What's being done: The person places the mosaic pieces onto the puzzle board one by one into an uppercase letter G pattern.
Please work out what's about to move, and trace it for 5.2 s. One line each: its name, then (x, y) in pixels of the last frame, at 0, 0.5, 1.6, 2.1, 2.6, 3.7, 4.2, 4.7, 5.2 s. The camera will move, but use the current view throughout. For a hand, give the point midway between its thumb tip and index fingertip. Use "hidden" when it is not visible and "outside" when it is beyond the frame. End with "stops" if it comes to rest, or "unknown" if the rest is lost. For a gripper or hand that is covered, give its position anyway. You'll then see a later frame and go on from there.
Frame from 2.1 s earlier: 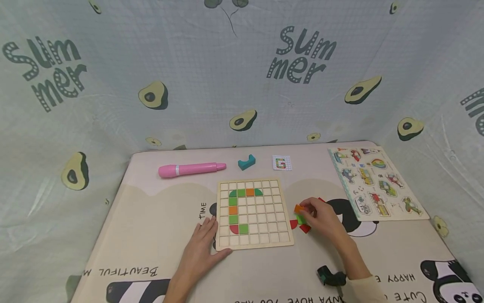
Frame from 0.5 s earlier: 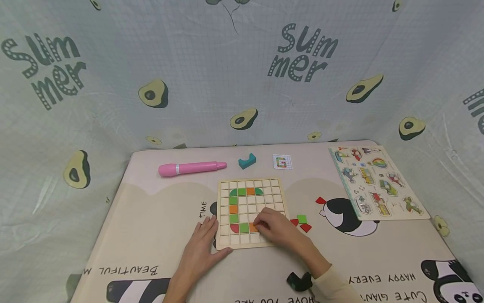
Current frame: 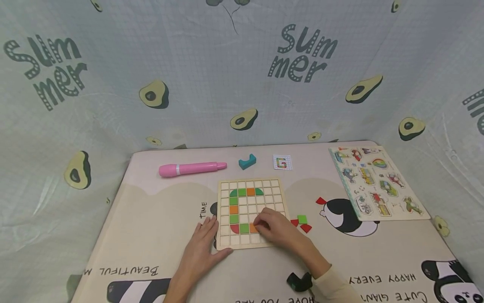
red quarter-circle mosaic tile: (294, 222) (294, 222) (294, 222) (295, 222) (296, 221) (273, 222) (264, 227) stops
right hand: (252, 227) (258, 222) (288, 219) (290, 225) (291, 224) (272, 223) (262, 226) stops

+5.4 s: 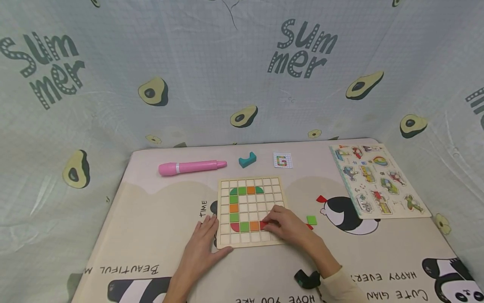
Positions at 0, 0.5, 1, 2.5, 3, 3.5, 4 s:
green square mosaic tile: (312, 220) (312, 220) hidden (312, 219) (311, 218) (298, 209) (277, 210)
right hand: (260, 227) (263, 223) (275, 217) (308, 220) (308, 219) (294, 210) (274, 211)

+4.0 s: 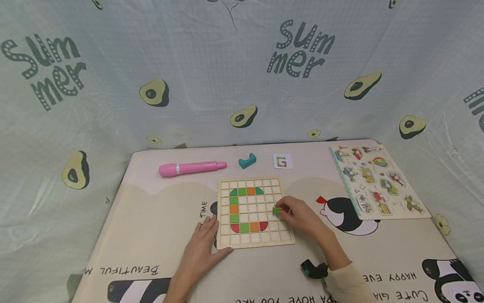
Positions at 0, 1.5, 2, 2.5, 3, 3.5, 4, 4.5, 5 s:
green square mosaic tile: (277, 210) (262, 217) stops
red quarter-circle mosaic tile: (307, 228) (307, 228) (307, 228) (307, 228) (307, 228) (307, 228) (306, 223) (306, 222) (299, 216)
right hand: (273, 211) (259, 217) (264, 211) (279, 206) (294, 212) (301, 225) (301, 226) (301, 225) (293, 219)

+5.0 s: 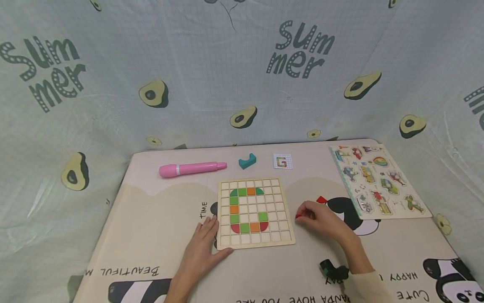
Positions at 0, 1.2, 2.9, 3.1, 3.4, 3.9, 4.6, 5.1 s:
red quarter-circle mosaic tile: (299, 216) (264, 207) stops
right hand: (294, 219) (260, 207) (265, 204) (270, 201) (280, 196) (297, 192) (313, 195) (314, 199)

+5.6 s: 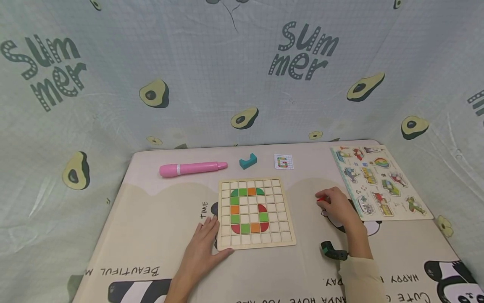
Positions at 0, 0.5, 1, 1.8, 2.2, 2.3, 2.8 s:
red wedge-shaped mosaic tile: (320, 199) (314, 195) (296, 192) (262, 202) (255, 206) (254, 207) hidden
right hand: (314, 200) (310, 196) (293, 191) (259, 201) (252, 206) (251, 206) unknown

